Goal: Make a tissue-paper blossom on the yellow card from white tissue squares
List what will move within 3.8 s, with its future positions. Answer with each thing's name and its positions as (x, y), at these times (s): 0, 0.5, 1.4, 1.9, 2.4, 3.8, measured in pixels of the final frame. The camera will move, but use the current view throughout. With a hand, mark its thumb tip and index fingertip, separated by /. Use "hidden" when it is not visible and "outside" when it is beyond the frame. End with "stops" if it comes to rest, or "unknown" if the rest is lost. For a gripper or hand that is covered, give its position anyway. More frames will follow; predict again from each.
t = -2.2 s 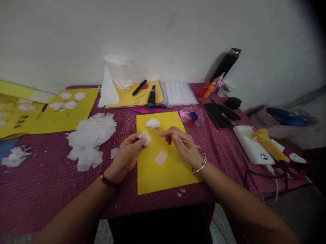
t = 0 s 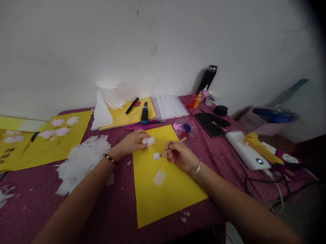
thin wooden-handled brush: (174, 147) (161, 149) (156, 151) (171, 146) (176, 147) (175, 158)
white tissue square: (157, 157) (148, 145) (145, 145) hidden hidden hidden
white tissue square: (160, 178) (160, 178) (160, 178) (160, 178) (159, 177) (151, 160)
left hand: (147, 146)/(152, 138) (152, 138)/(151, 138) (149, 138)/(148, 140) (133, 140)/(133, 141) (159, 177)/(165, 164) (150, 157)/(152, 158)
right hand: (169, 146)/(167, 149) (155, 150)/(151, 149) (150, 158)/(146, 156) (166, 143)/(161, 146) (170, 144)/(165, 148) (167, 158)/(160, 161)

